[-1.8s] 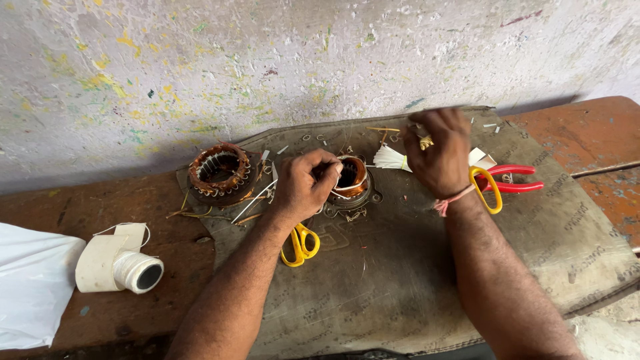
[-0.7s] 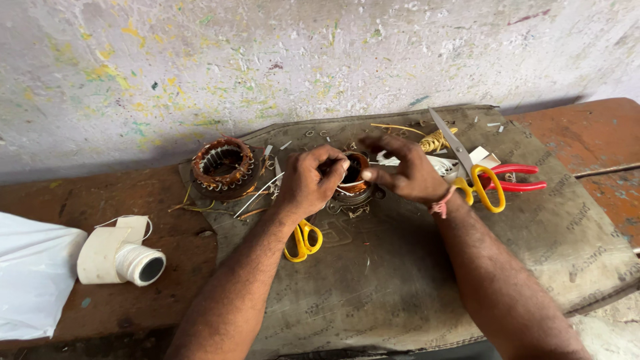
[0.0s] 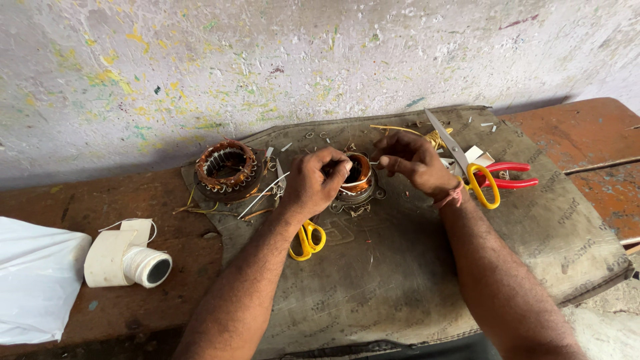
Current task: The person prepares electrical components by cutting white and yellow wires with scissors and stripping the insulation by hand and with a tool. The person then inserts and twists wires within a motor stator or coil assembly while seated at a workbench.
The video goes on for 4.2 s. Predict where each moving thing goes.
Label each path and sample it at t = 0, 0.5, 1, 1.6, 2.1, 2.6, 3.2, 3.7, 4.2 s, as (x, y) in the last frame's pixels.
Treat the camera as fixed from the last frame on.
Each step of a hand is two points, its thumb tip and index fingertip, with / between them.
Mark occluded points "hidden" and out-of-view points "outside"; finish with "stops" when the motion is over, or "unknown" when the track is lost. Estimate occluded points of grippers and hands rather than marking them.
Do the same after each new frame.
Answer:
white sleeved lead wire: (355, 183) (357, 183) (355, 181) (358, 171) (365, 165) (370, 180) (372, 182) hidden hidden
left hand: (347, 165)/(346, 162) (349, 166)/(347, 163) (352, 166)/(350, 163) (355, 170)/(354, 161) (360, 174)/(360, 166) (366, 179)/(363, 172) (368, 186)/(370, 171) (366, 176)/(364, 174) (360, 174)/(362, 163)
right hand: (384, 161)/(381, 149) (394, 163)/(393, 156) (524, 141)/(518, 143) (372, 164)/(374, 158) (381, 177)/(382, 170) (378, 192)/(376, 182) (375, 193)/(374, 182) (458, 137)/(457, 132) (377, 180)/(360, 168)

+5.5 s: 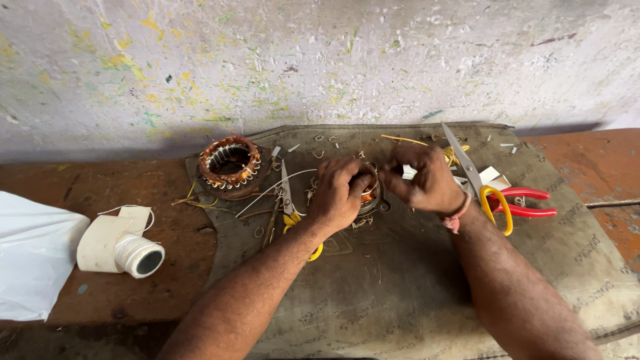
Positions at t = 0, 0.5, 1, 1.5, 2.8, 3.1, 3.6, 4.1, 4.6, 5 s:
right hand: (387, 175)/(391, 171) (384, 168)/(389, 166) (388, 184)/(389, 180) (388, 180)/(389, 177) (386, 168)/(390, 167) (392, 191)/(388, 187) (391, 177)/(391, 175) (391, 169)/(399, 171) (388, 187)/(388, 186) (386, 177)/(389, 175)

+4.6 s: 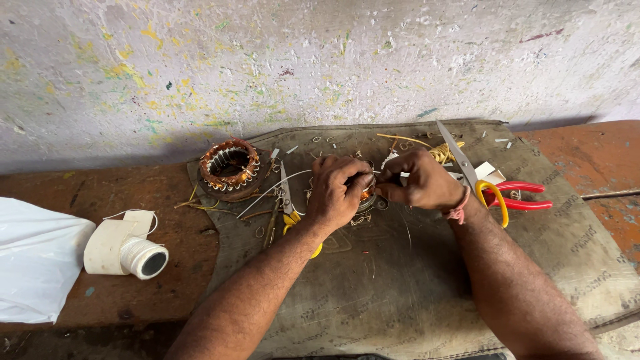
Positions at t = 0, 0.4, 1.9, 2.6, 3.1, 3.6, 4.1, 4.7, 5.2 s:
right hand: (382, 184)/(382, 183) (380, 174)/(383, 172) (383, 175)/(384, 174) (383, 179)/(383, 177) (385, 179)/(382, 178) (382, 182)/(386, 183) (386, 179)/(383, 181) (384, 190)/(384, 190) (393, 166)/(399, 143)

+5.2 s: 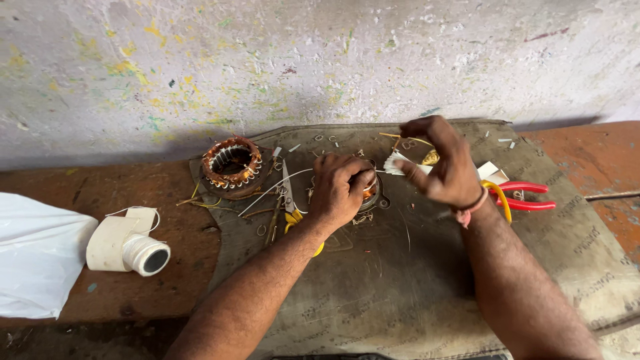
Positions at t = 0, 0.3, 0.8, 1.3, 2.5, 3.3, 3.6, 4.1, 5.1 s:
large yellow-handled scissors: (488, 195) (488, 195) (488, 195) (488, 195) (488, 195) (488, 195) (488, 195) (488, 195) (478, 185)
right hand: (397, 166)/(403, 142) (379, 177)/(376, 168) (385, 168)/(383, 163) (387, 163)/(389, 157) (381, 165)/(388, 160) (382, 164)/(386, 135) (383, 175)/(381, 162) (381, 165)/(389, 158) (479, 201)/(494, 192)

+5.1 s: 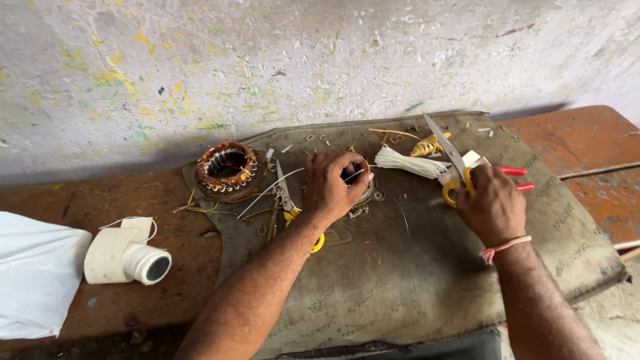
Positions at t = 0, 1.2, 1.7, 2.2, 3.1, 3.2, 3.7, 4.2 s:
large yellow-handled scissors: (461, 169) (435, 250) (420, 248) (412, 246) (506, 186) (496, 187) (489, 183) (489, 183)
white sleeved lead wire: (368, 167) (370, 167) (370, 168) (367, 168) (358, 169) (358, 169) (367, 165) (356, 154)
left hand: (369, 176)/(361, 162) (360, 167)/(361, 160) (359, 166)/(365, 155) (361, 168)/(364, 160) (358, 177)/(360, 147) (356, 176)/(359, 147) (354, 170)/(352, 146) (354, 169)/(354, 148)
right hand: (461, 186)/(474, 176) (476, 287)/(432, 255) (446, 268)/(419, 251) (435, 268)/(414, 245) (489, 195)/(504, 187) (488, 198)/(505, 201) (385, 172)/(382, 153) (371, 159)/(367, 154)

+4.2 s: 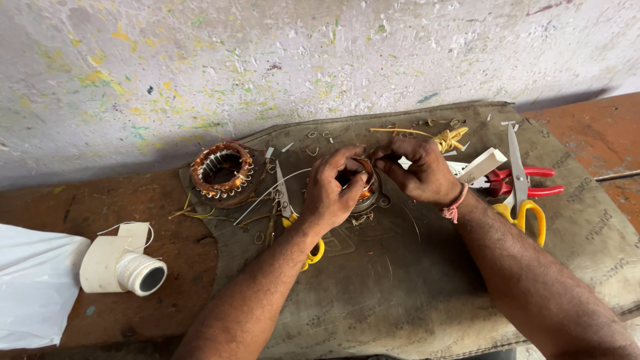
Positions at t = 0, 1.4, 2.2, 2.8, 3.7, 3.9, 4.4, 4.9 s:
white sleeved lead wire: (365, 159) (368, 162) (369, 162) (365, 160) (378, 168) (374, 167) (369, 171) (368, 171)
left hand: (363, 176)/(363, 152) (362, 177)/(362, 150) (363, 178)/(362, 149) (364, 180)/(360, 155) (367, 179)/(365, 172) (368, 177)/(365, 169) (360, 185)/(368, 165) (363, 179)/(372, 162)
right hand: (382, 164)/(377, 159) (381, 166)/(383, 157) (379, 168)/(380, 163) (374, 161)/(384, 156) (389, 146)/(386, 139) (387, 149)/(386, 141) (385, 153)/(384, 143) (382, 169)/(380, 163)

